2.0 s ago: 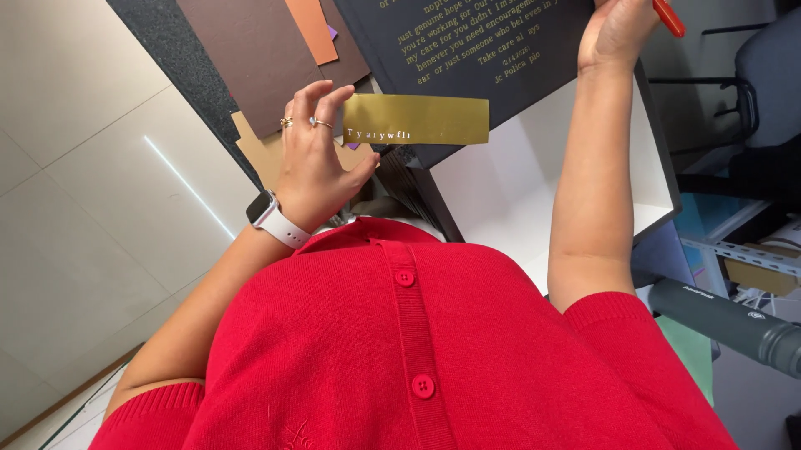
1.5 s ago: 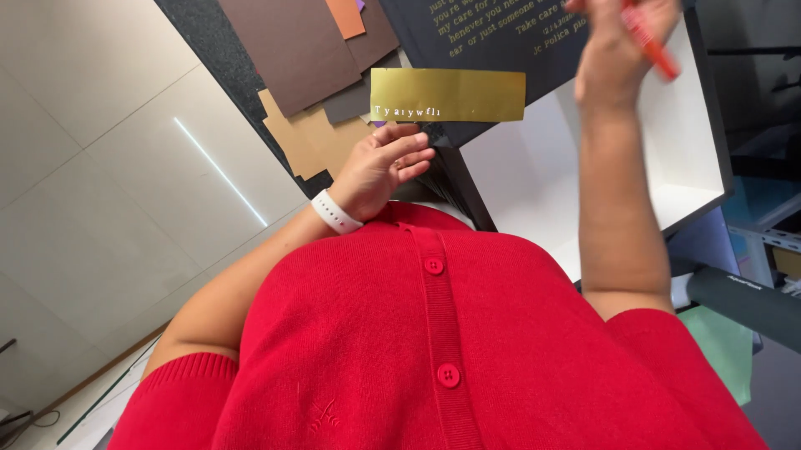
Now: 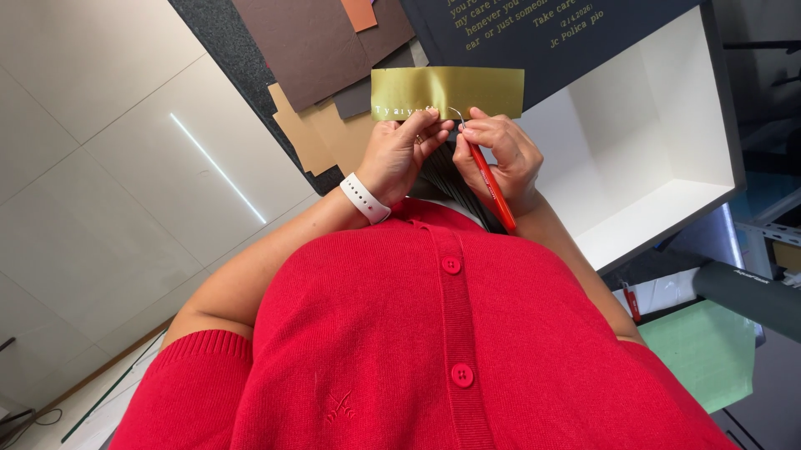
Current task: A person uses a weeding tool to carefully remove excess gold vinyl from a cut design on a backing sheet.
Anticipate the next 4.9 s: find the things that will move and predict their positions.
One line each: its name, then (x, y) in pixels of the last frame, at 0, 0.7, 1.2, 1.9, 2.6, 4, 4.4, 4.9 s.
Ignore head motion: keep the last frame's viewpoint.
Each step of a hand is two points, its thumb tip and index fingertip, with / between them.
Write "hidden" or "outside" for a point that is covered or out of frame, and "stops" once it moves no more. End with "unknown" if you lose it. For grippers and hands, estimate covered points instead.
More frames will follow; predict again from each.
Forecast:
red-handled weeding tool: (486, 174) (499, 166) (502, 165) (502, 164) (503, 165) (496, 166) (500, 165) (513, 159)
right hand: (456, 137)/(461, 136) (465, 130)/(470, 130) (466, 130)/(473, 129) (465, 130)/(472, 129) (466, 129)/(472, 127) (461, 134)/(468, 132) (462, 135)/(469, 132) (471, 129)/(477, 128)

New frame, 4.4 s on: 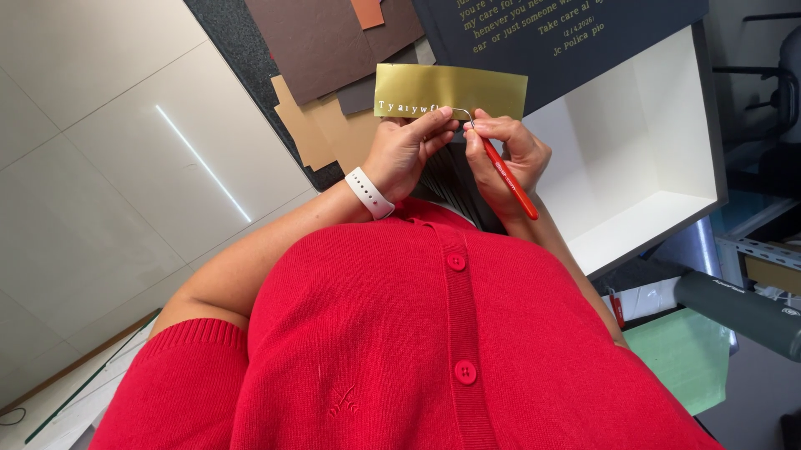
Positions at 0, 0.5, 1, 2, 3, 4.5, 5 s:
red-handled weeding tool: (502, 166) (516, 161) (523, 157) (543, 73) stops
left hand: (452, 108)/(443, 105) (456, 111)/(445, 103) (448, 102)/(443, 101) (476, 104)/(460, 50) (477, 97)/(461, 42) (480, 98)/(466, 32) (482, 97)/(469, 31)
right hand: (466, 135)/(473, 132) (476, 129)/(481, 128) (487, 126)/(490, 124) (506, 45)/(512, 44) stops

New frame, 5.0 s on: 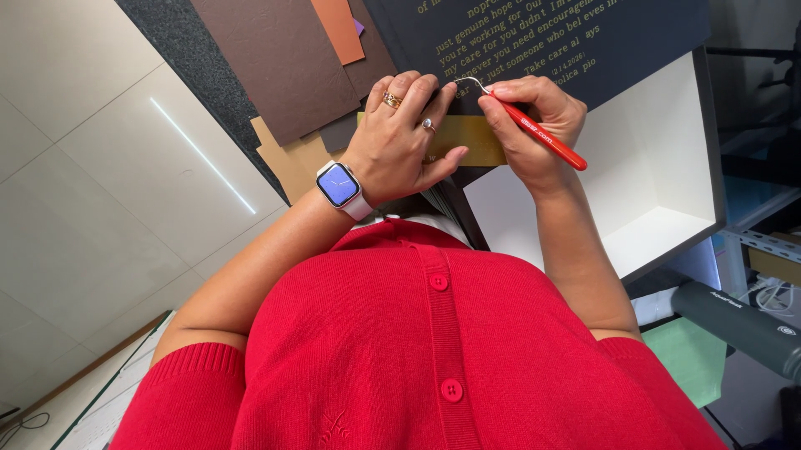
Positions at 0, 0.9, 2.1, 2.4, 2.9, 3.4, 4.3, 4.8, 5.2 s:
red-handled weeding tool: (529, 126) (524, 129) (512, 143) (510, 143) (511, 145) (509, 144) (507, 146) (511, 144) (534, 131)
left hand: (467, 150)/(452, 85) (471, 146)/(451, 87) (453, 150)/(440, 100) (454, 150)/(440, 101) (454, 150)/(441, 100) (454, 150)/(440, 100) (453, 151)/(441, 101) (453, 151)/(440, 101) (464, 150)/(451, 81)
right hand: (484, 99)/(495, 97) (476, 103)/(491, 100) (474, 107)/(486, 111) (473, 107)/(486, 111) (475, 106)/(485, 113) (469, 109)/(482, 110) (467, 111)/(479, 115) (470, 110)/(483, 113) (495, 97)/(508, 95)

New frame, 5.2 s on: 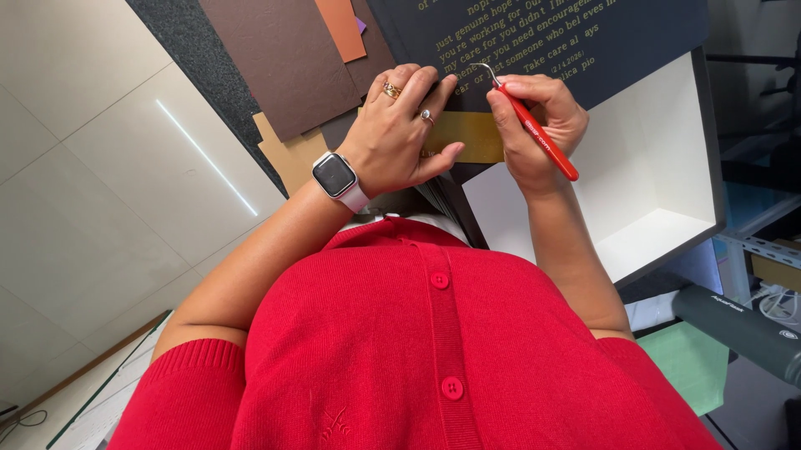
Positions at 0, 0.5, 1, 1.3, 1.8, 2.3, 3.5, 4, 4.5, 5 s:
red-handled weeding tool: (532, 126) (545, 124) (519, 132) (587, 116) (625, 114) (584, 156) (578, 163) stops
left hand: (463, 146)/(451, 77) (452, 128)/(439, 72) (447, 141)/(441, 93) (463, 148)/(457, 75) (441, 145)/(422, 93) (396, 131)/(380, 108) (450, 177)/(441, 120) (439, 201)/(432, 200) (439, 211)/(437, 213) (439, 202)/(433, 206)
right hand: (493, 93)/(507, 90) (510, 86)/(519, 90) (481, 98)/(493, 102) (567, 64)/(569, 69) (615, 53)/(612, 54) (576, 119)/(578, 112) (568, 126)/(566, 120) stops

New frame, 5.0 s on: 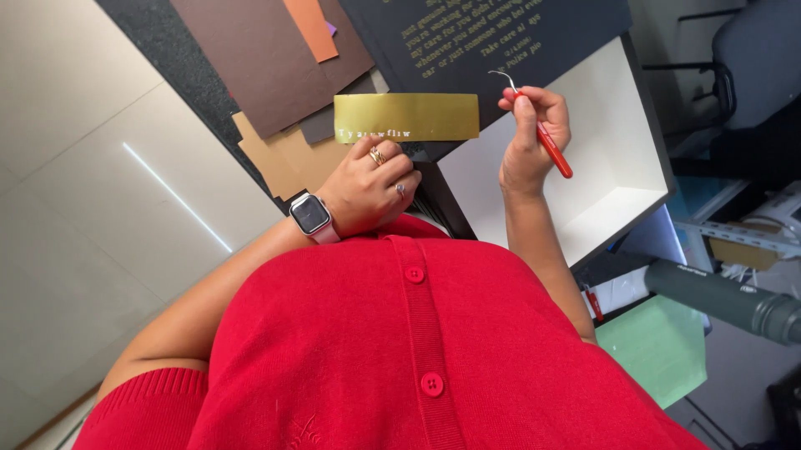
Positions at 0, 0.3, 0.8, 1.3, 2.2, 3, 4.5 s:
red-handled weeding tool: (541, 130) (536, 131) (531, 139) (543, 147) (506, 156) stops
left hand: (417, 170)/(411, 177) (387, 148)/(385, 145) (392, 172)/(384, 183) (400, 138)/(409, 137) (427, 140)/(427, 136) (422, 145)/(426, 135) (405, 155)/(425, 138)
right hand: (526, 96)/(522, 92) (520, 96)/(522, 89) (511, 105)/(513, 99) (521, 109)/(520, 105) (481, 131)/(480, 124) (482, 129)/(479, 119) (476, 127)/(473, 123)

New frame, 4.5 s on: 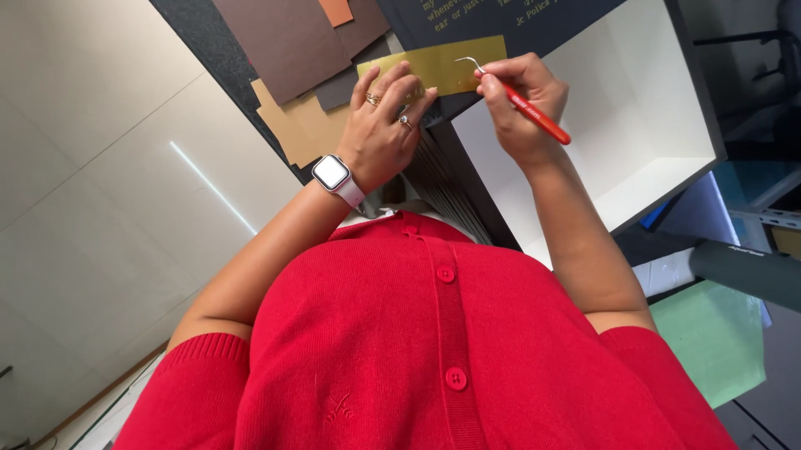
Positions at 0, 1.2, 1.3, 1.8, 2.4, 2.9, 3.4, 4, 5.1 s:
red-handled weeding tool: (521, 105) (512, 118) (512, 117) (513, 116) (515, 111) (536, 95) outside outside outside
left hand: (415, 112)/(435, 91) (412, 116)/(437, 91) (412, 117)/(437, 91) (421, 113)/(439, 89) (426, 114)/(441, 85) (419, 124)/(443, 90) (547, 81)/(546, 5) (554, 38)/outside (571, 28)/outside
right hand: (487, 74)/(485, 71) (474, 95)/(475, 94) (476, 94)/(476, 94) (476, 94)/(477, 94) (475, 93)/(476, 92) (494, 75)/(494, 77) outside outside outside

